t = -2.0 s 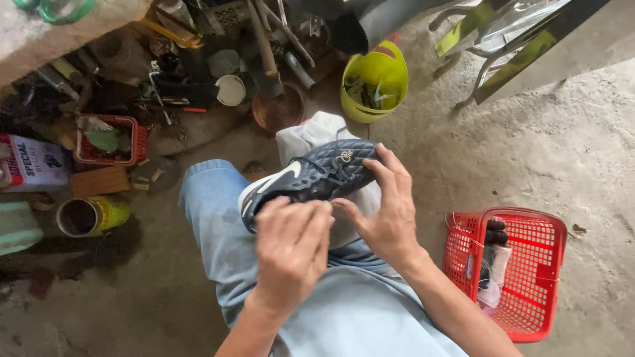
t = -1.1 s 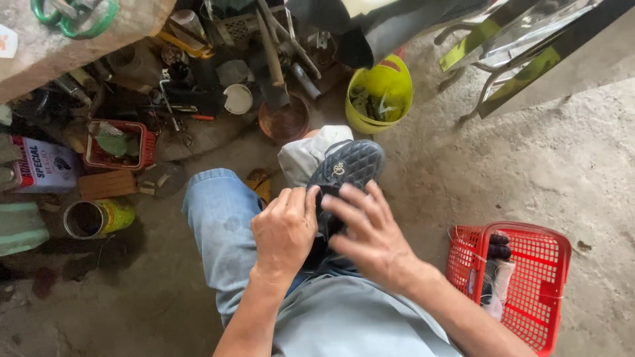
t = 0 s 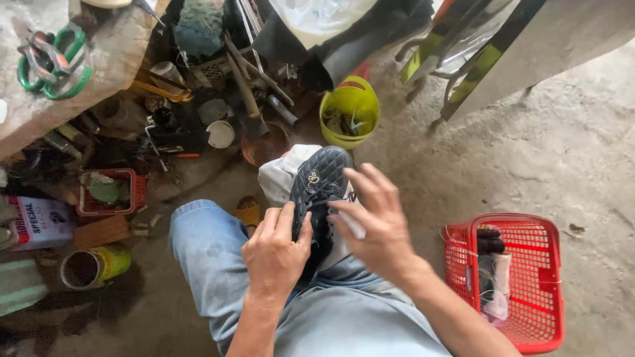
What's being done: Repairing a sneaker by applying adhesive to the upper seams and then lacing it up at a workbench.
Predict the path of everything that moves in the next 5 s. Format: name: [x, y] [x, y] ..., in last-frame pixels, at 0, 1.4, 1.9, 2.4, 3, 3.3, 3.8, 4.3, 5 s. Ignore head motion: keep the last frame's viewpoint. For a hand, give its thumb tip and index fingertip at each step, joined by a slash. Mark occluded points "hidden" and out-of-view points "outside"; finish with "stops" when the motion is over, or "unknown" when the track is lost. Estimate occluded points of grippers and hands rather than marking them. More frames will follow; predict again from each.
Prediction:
black quilted sneaker with white swoosh: [317, 205] [307, 198] [302, 205] [308, 200] [281, 234] [238, 271] [218, 235] [242, 203] [246, 206]
left hand: [307, 214]/[291, 203] [292, 211]/[289, 191] [285, 210]/[282, 197] [296, 207]/[293, 198] [211, 241]/[251, 213] [199, 259]/[239, 229] [177, 230]/[203, 206] [220, 211]/[224, 193] [233, 217]/[232, 197]
right hand: [331, 215]/[331, 203] [302, 210]/[304, 198] [346, 219]/[338, 192] [325, 228]/[313, 190] [303, 204]/[299, 216] [228, 222]/[231, 223] [249, 189]/[261, 159] [250, 219]/[247, 207] [259, 223]/[251, 204]

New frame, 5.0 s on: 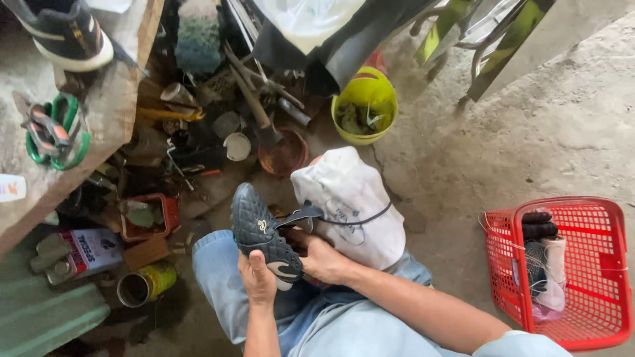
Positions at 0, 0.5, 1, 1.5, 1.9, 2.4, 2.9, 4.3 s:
black quilted sneaker with white swoosh: [265, 238] [249, 247] [249, 245] [192, 293] outside outside outside [293, 248]
left hand: [254, 253]/[251, 226] [242, 266]/[237, 257] [236, 271]/[230, 262] [158, 335]/[189, 275] outside/[162, 355] outside outside [319, 323]/[314, 303]
right hand: [278, 260]/[270, 235] [286, 255]/[276, 256] [277, 249]/[267, 242] [278, 314]/[266, 298] [252, 343]/[231, 335] [241, 350]/[225, 337] outside/[221, 352] [329, 254]/[326, 254]

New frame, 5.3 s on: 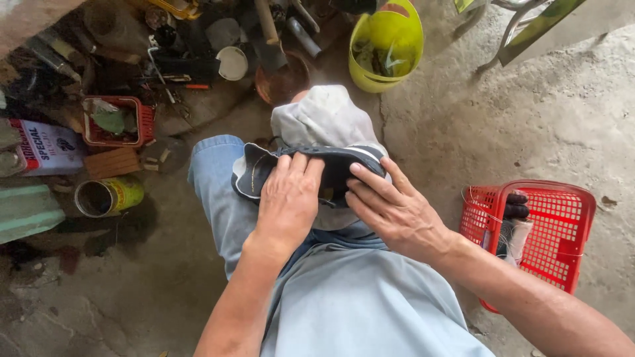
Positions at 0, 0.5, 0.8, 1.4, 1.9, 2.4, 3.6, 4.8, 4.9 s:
black quilted sneaker with white swoosh: [319, 175] [321, 175] [315, 174] [318, 178] [316, 183] [315, 181] [333, 184] [307, 155] [306, 154]
left hand: [307, 174]/[320, 163] [309, 176]/[320, 170] [307, 176]/[318, 175] [317, 178]/[326, 180] [310, 188]/[324, 180] [314, 186]/[323, 185] [331, 171]/[328, 165] [290, 138]/[298, 132] [289, 135]/[299, 130]
right hand: [363, 204]/[347, 198] [359, 188]/[353, 192] [347, 189]/[349, 193] [350, 190]/[346, 188] [347, 189]/[339, 185] [350, 182]/[333, 169] [358, 186]/[349, 183] [329, 154]/[329, 152] [328, 150]/[329, 151]

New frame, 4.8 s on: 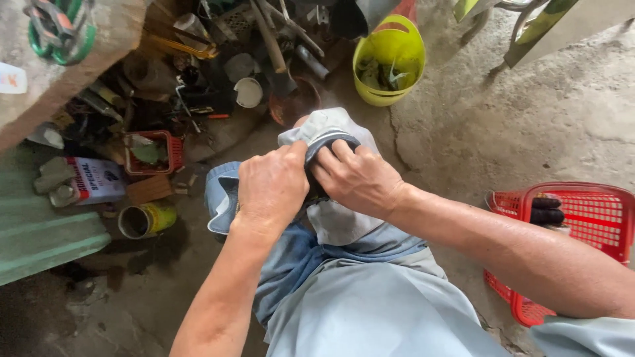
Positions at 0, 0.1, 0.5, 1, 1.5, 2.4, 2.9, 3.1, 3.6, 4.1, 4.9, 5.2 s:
black quilted sneaker with white swoosh: [308, 174] [307, 173] [298, 179] [306, 177] [302, 175] [325, 186] [329, 183] [324, 183] [314, 190] [259, 256] [293, 186] [302, 183]
left hand: [290, 159]/[299, 154] [289, 157]/[300, 152] [286, 154]/[294, 150] [296, 152]/[300, 153] [296, 154]/[300, 148] [309, 175]/[313, 167] [312, 166]/[319, 161] [313, 166]/[318, 159] [294, 183]/[289, 147] [216, 261]/[178, 238] [263, 227]/[234, 210] [263, 224]/[240, 204]
right hand: [329, 171]/[329, 170] [328, 168]/[329, 168] [321, 162]/[321, 165] [326, 160]/[320, 158] [321, 160]/[320, 159] [352, 176]/[339, 169] [350, 172]/[341, 169] [349, 171]/[342, 169] [336, 214]/[337, 174] [266, 234]/[238, 218] [282, 220]/[270, 210] [277, 208]/[271, 195]

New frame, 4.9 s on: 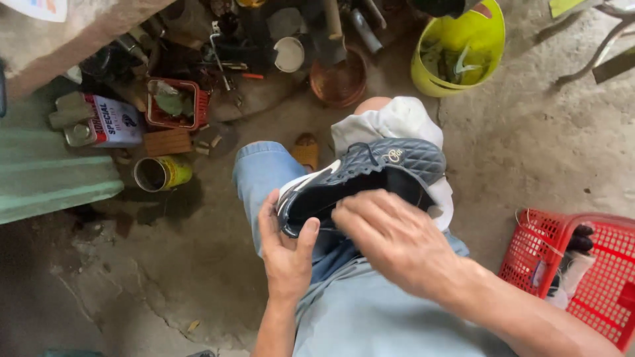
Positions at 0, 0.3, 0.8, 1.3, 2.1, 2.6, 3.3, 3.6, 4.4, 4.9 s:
black quilted sneaker with white swoosh: [357, 183] [364, 179] [381, 203] [379, 192] [366, 192] [309, 181] [313, 198] [284, 212] [329, 215] [346, 221]
left hand: [311, 221]/[276, 194] [314, 218]/[288, 191] [346, 249]/[299, 226] [359, 249]/[293, 211] [255, 236]/[309, 209] [305, 256]/[298, 211] [283, 238]/[302, 204] [267, 241]/[320, 230] [313, 258]/[293, 224] [340, 261]/[318, 223]
right hand: [351, 227]/[337, 212] [337, 206]/[332, 191] [375, 231]/[356, 221] [374, 232]/[358, 218] [341, 268]/[331, 262] [337, 282]/[343, 235] [323, 302]/[326, 281] [314, 332]/[299, 306] [331, 254]/[329, 231] [338, 245]/[334, 224]

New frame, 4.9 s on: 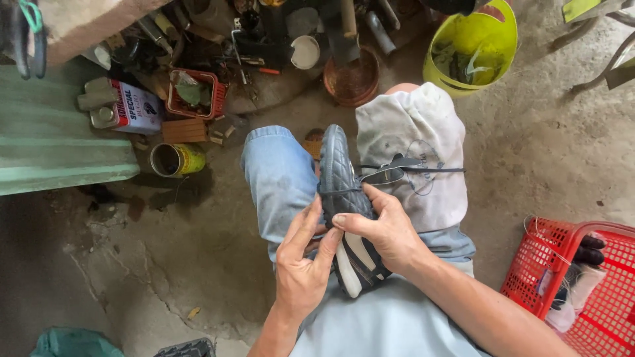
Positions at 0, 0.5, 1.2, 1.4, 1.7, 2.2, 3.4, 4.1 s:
black quilted sneaker with white swoosh: [347, 208] [348, 204] [378, 214] [383, 213] [392, 202] [389, 200] [468, 199] hidden
left hand: [336, 235]/[319, 198] [232, 230]/[263, 186] [283, 236]/[319, 204] [292, 233]/[324, 203] [312, 233]/[330, 201] [327, 225]/[333, 199] [269, 166]/[280, 165] [278, 172]/[283, 159]
right hand: [336, 217]/[334, 200] [361, 245]/[351, 239] [339, 261]/[303, 226] [335, 257]/[308, 238] [365, 227]/[351, 209] [367, 206]/[377, 225] [518, 178]/[500, 183] outside

